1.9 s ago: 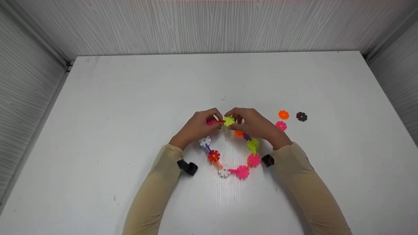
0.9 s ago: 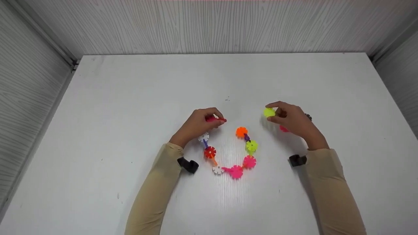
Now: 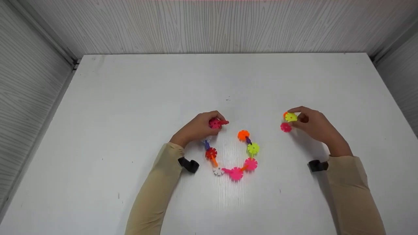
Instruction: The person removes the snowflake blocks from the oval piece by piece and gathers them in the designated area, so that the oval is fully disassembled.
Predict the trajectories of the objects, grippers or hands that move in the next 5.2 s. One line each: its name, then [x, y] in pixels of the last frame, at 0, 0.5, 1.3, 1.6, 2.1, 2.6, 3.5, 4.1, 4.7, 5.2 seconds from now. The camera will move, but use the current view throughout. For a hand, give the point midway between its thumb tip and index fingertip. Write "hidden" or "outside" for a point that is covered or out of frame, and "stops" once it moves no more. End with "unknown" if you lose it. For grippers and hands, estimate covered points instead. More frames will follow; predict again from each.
multicolored chain of snowflake blocks: [236, 174] [236, 174] [236, 176] [231, 179] [231, 178] [230, 178] [230, 178] [230, 180] [228, 178] [221, 173]
neon yellow snowflake block: [291, 117] [295, 126] [297, 129] stops
red snowflake block: [224, 122] [226, 121] [229, 123] [232, 125] [232, 125] [232, 123] [233, 125] [234, 123] [235, 119] [283, 105]
pink snowflake block: [215, 123] [217, 122] [219, 123] [223, 124] [223, 123] [222, 123] [224, 123] [225, 123] [226, 120] [219, 116]
blue snowflake block: [206, 145] [208, 143] [210, 144] [210, 143] [210, 142] [210, 141] [211, 141] [212, 141] [213, 139] [205, 135]
left hand: [220, 124] [223, 123] [221, 122] [224, 123] [223, 122] [222, 121] [223, 122] [225, 122] [224, 118] [218, 114]
right hand: [287, 116] [291, 125] [292, 127] [294, 127] [293, 124] [266, 117] [235, 119] [230, 122] [233, 117] [281, 101]

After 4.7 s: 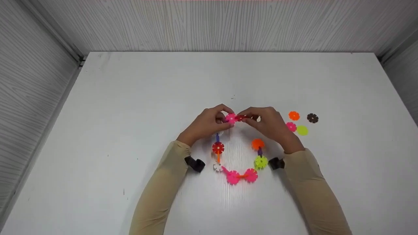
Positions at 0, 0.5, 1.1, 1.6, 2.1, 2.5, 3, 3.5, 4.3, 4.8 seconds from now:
multicolored chain of snowflake blocks: [233, 177] [225, 171] [226, 171] [226, 172] [226, 173] [226, 173] [226, 173] [225, 172] [224, 175] [223, 176]
red snowflake block: [240, 117] [289, 104] [314, 106] [312, 115] [307, 119] [306, 122] stops
pink snowflake block: [231, 119] [224, 114] [225, 116] [225, 117] [226, 118] [226, 118] [226, 118] [229, 118] [237, 121] [240, 123]
purple snowflake block: hidden hidden [218, 119] [219, 119] [219, 120] [219, 120] [219, 120] [221, 119] [230, 122] [232, 124]
blue snowflake block: [217, 138] [210, 133] [210, 134] [210, 134] [210, 135] [211, 135] [211, 135] [213, 135] [218, 136] hidden
right hand: [239, 115] [286, 100] [313, 102] [311, 110] [305, 115] [303, 118] [304, 115] [296, 105] [252, 118] [243, 123]

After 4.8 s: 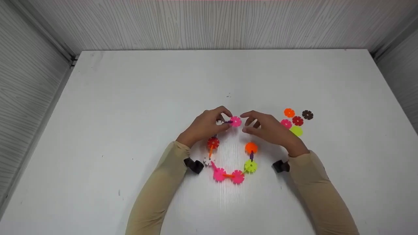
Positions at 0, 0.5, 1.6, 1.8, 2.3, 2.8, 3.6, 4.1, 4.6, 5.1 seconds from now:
multicolored chain of snowflake blocks: [219, 174] [219, 175] [213, 174] [213, 173] [213, 171] [212, 171] [213, 171] [211, 169] stops
pink snowflake block: [235, 121] [240, 123] [266, 106] [271, 107] [277, 110] [276, 113] stops
purple snowflake block: [228, 122] [233, 123] [228, 122] [229, 122] [230, 121] [231, 122] [234, 123] [237, 123] stops
white snowflake block: [220, 122] [223, 123] [221, 125] [221, 125] [222, 126] [224, 126] [224, 125] [227, 123] [229, 122] [230, 123]
right hand: [239, 121] [236, 122] [263, 105] [267, 105] [273, 106] [273, 111] [270, 106] [249, 114] [236, 122] [235, 122]

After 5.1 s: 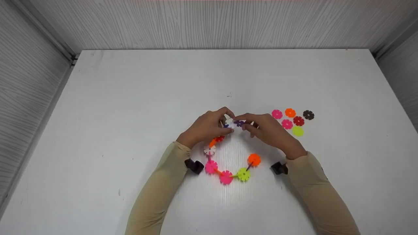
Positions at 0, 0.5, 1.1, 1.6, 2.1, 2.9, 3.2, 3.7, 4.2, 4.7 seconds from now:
multicolored chain of snowflake blocks: [211, 167] [207, 165] [203, 160] [203, 160] [204, 161] [204, 160] [205, 161] [204, 154] stops
purple snowflake block: [239, 123] [245, 119] [272, 107] [274, 114] [274, 119] [271, 123] stops
white snowflake block: [231, 123] [228, 122] [220, 116] [222, 117] [222, 118] [223, 118] [224, 119] [233, 117] [238, 121] [239, 124]
blue snowflake block: [226, 126] [224, 125] [215, 120] [216, 120] [217, 121] [217, 121] [219, 121] [226, 119] [231, 123] [232, 125]
left hand: [231, 122] [227, 120] [220, 116] [221, 116] [220, 117] [221, 117] [222, 117] [229, 116] [230, 121] [231, 122]
right hand: [235, 122] [244, 116] [270, 104] [273, 111] [273, 116] [271, 115] [269, 111] [254, 113] [239, 121] [237, 123]

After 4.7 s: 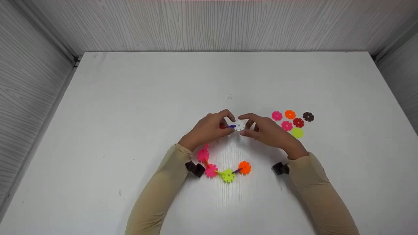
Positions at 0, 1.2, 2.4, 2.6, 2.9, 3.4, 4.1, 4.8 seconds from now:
multicolored chain of snowflake blocks: [203, 155] [201, 149] [201, 147] [202, 147] [202, 147] [203, 147] stops
white snowflake block: [239, 125] [250, 118] [305, 100] [307, 103] [311, 108] [321, 112] [320, 119] [320, 119]
right hand: [237, 124] [246, 117] [302, 95] [305, 98] [310, 103] [320, 108] [320, 112] [309, 95]

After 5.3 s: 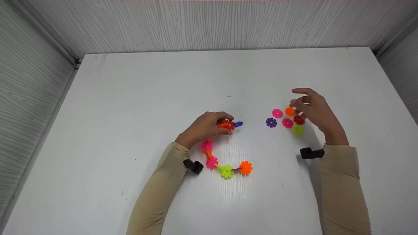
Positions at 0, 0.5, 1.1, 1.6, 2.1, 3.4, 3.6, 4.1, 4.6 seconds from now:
blue snowflake block: [238, 124] [238, 121] [238, 121] [239, 120] [241, 120] [284, 101] [291, 101] [303, 105] [311, 114]
right hand: [289, 93] [260, 110] [245, 122] [242, 123] [239, 123] [284, 98] [291, 98] [303, 101] [309, 110]

